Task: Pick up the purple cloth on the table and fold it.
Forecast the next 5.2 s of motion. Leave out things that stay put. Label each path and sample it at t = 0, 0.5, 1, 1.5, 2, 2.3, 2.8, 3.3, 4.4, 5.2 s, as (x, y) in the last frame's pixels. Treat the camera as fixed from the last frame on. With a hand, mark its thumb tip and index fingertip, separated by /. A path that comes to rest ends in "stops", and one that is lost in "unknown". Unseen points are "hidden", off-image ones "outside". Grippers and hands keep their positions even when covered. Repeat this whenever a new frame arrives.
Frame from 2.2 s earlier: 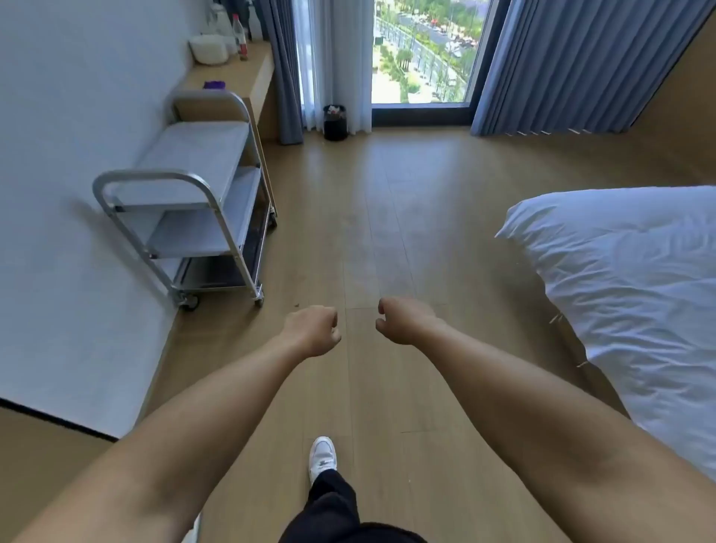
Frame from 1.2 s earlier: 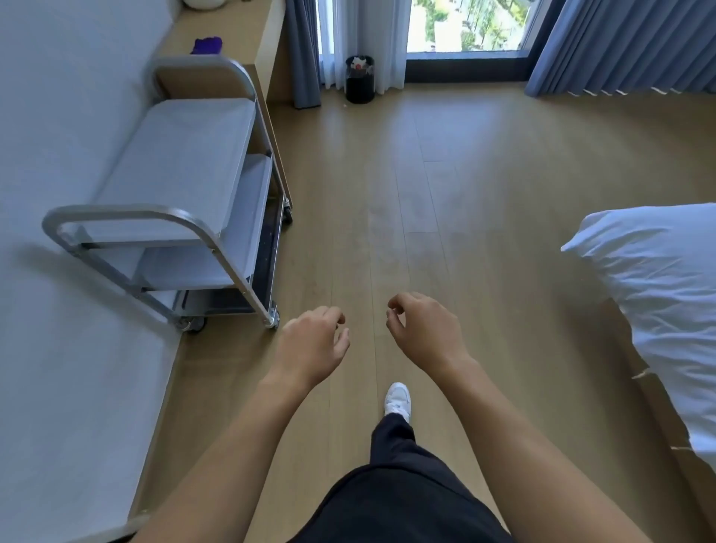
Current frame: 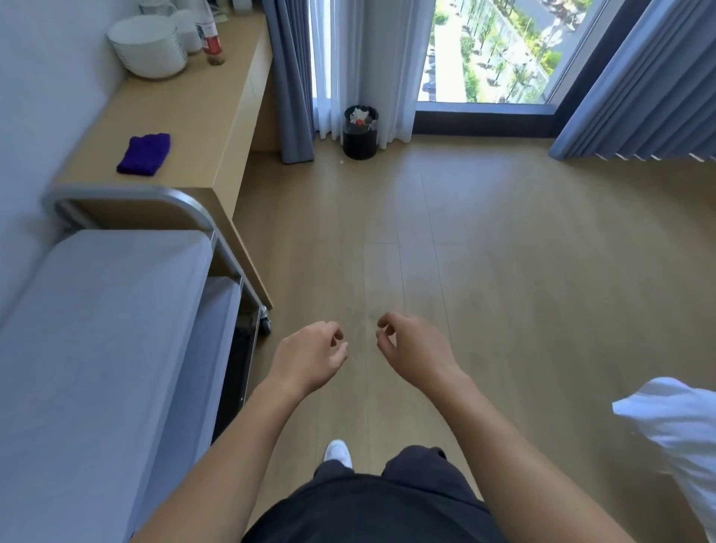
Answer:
purple cloth: (144, 154) (144, 154) (144, 154) (144, 154) (144, 154) (144, 154) (143, 157) (183, 152) (172, 122) (159, 108)
left hand: (346, 342)/(341, 339) (351, 213)/(347, 217) (327, 143)/(324, 149) (266, 82)/(264, 88) (175, 111)/(177, 118) (161, 145)/(161, 155) (142, 152)/(143, 161) (176, 153)/(160, 155) (152, 116)/(145, 125) (144, 106)/(138, 113)
right hand: (380, 328)/(382, 323) (378, 196)/(378, 196) (349, 127)/(349, 130) (287, 74)/(286, 76) (186, 90)/(183, 97) (153, 126)/(151, 133) (152, 152)/(128, 150) (187, 153)/(168, 148) (161, 115)/(151, 121) (156, 103)/(147, 105)

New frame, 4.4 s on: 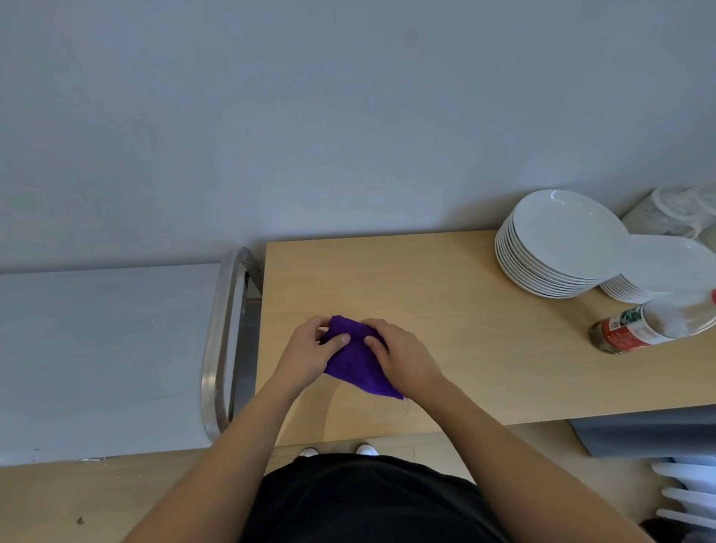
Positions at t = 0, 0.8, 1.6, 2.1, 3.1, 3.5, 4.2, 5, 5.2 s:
purple cloth: (358, 357) (357, 342) (345, 346) (354, 344) (356, 328) (353, 329) (350, 350) (351, 344) (345, 354)
left hand: (348, 332)/(340, 321) (340, 327)/(330, 320) (318, 312)/(338, 312) (332, 327)/(330, 308) (365, 339)/(374, 323) (341, 321)/(348, 313) (337, 326)/(336, 301) (348, 311)/(348, 306) (339, 309)/(333, 307)
right hand: (368, 335)/(362, 321) (377, 328)/(366, 318) (345, 356)/(350, 336) (383, 325)/(369, 299) (356, 328)/(355, 309) (356, 338)/(372, 309) (362, 340)/(355, 338) (350, 349)/(347, 324) (344, 357)/(345, 339)

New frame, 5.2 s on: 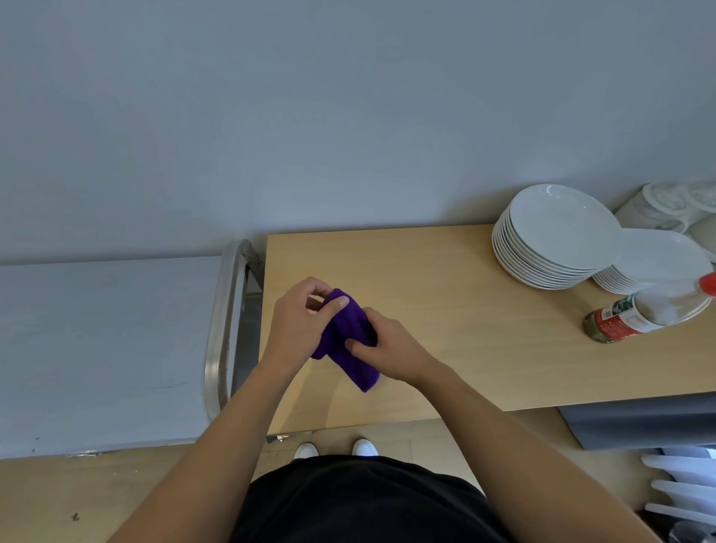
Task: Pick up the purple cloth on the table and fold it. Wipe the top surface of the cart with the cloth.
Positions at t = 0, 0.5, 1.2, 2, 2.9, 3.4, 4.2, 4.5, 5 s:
purple cloth: (348, 339) (314, 340) outside outside outside outside outside outside outside
left hand: (342, 296)/(337, 293) (263, 336)/(257, 333) outside outside outside outside outside outside outside
right hand: (347, 343)/(347, 326) (313, 345)/(313, 327) outside outside outside outside outside outside outside

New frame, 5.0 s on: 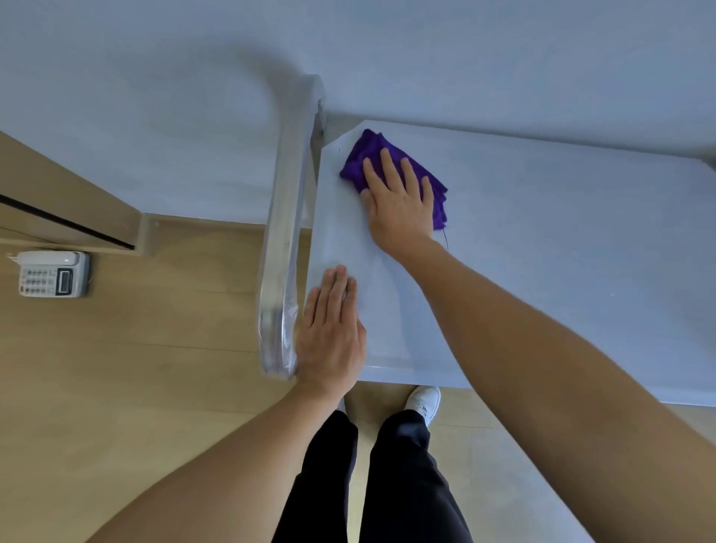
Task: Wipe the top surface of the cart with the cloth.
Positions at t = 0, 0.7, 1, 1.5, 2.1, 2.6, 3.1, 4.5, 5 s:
purple cloth: (393, 177) (388, 162) (411, 293) (422, 304) (475, 280) (487, 314) (487, 277) (508, 192) (482, 204)
left hand: (350, 313)/(345, 279) (351, 311)/(345, 278) (352, 311)/(346, 279) (366, 310)/(359, 277) (413, 297)/(409, 264) (413, 298)/(411, 266) (413, 317)/(408, 286) (416, 331)/(418, 281) (415, 335)/(416, 285)
right hand: (369, 192)/(373, 163) (366, 177)/(366, 150) (392, 319)/(393, 287) (407, 330)/(406, 298) (452, 301)/(459, 271) (458, 345)/(464, 309) (461, 307)/(465, 271) (497, 216)/(493, 186) (502, 199)/(504, 175)

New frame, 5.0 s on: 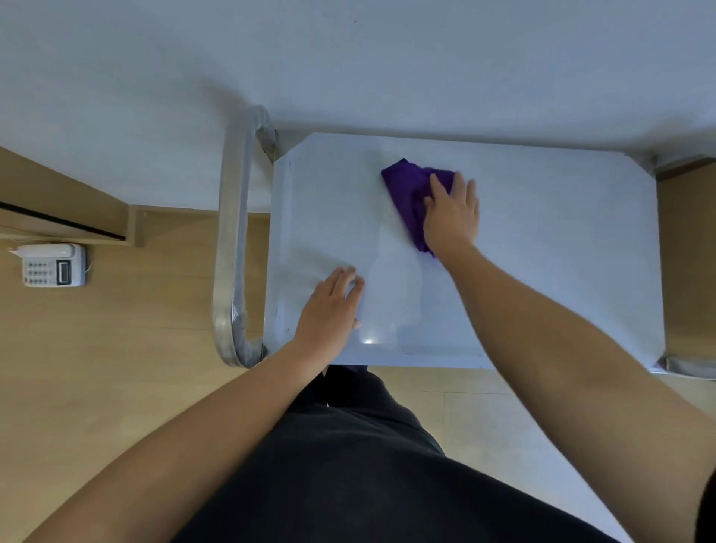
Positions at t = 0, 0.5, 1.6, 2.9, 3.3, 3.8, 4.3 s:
purple cloth: (418, 202) (396, 197) (389, 249) (443, 316) (512, 307) (527, 313) (587, 306)
left hand: (357, 319)/(358, 276) (356, 320)/(357, 277) (352, 331)/(346, 288) (379, 350)/(386, 322) (444, 351)/(448, 324) (469, 341)/(479, 318) (465, 362)/(473, 332)
right hand: (434, 198)/(438, 175) (386, 218)/(385, 190) (390, 281)/(384, 253) (442, 328)/(451, 303) (525, 322)/(514, 295) (523, 338)/(521, 318) (590, 320)/(591, 300)

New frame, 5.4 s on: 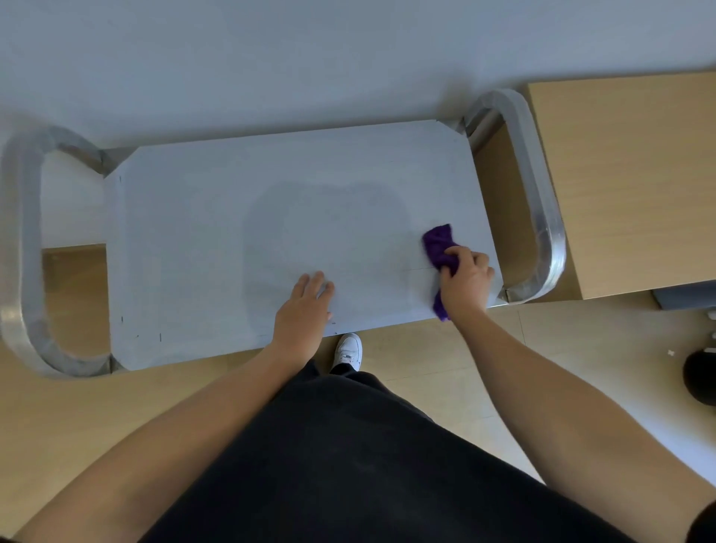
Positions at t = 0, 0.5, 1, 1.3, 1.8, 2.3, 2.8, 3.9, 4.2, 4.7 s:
purple cloth: (444, 264) (370, 273) (409, 287) (390, 280) (356, 281) (428, 239) (447, 223) (386, 196) (428, 181) (423, 177)
left hand: (327, 310)/(329, 282) (324, 316)/(325, 284) (322, 323)/(321, 293) (325, 321)/(324, 288) (322, 321)/(321, 288) (328, 287)/(332, 262) (338, 296)/(336, 263) stops
right hand: (448, 270)/(449, 253) (379, 282)/(374, 262) (408, 301)/(409, 284) (403, 290)/(396, 272) (360, 293)/(359, 275) (428, 260)/(426, 241) (449, 228)/(454, 214) (391, 200)/(390, 185) (427, 186)/(431, 173) (425, 175)/(430, 163)

